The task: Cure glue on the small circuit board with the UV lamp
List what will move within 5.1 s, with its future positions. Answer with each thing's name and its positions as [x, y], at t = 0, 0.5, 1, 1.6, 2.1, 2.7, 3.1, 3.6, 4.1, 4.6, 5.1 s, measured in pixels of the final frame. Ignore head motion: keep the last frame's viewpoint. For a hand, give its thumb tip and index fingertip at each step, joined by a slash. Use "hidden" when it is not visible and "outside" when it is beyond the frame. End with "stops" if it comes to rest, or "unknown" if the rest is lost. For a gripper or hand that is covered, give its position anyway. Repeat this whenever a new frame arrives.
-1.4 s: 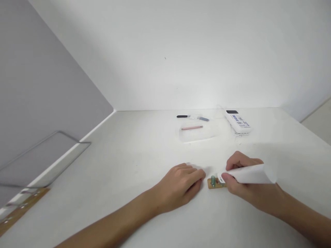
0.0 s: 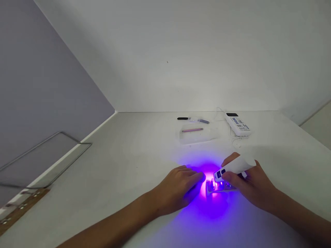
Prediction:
right hand: [219, 172]/[226, 182] [217, 176]/[223, 185] [216, 178]/[221, 184] [215, 177]/[220, 184] [215, 179]/[221, 185] [215, 180]/[222, 185] [219, 179]/[223, 186] [219, 179]/[222, 185] [218, 178]/[223, 185] [216, 180]/[221, 187] [216, 179]/[219, 187]

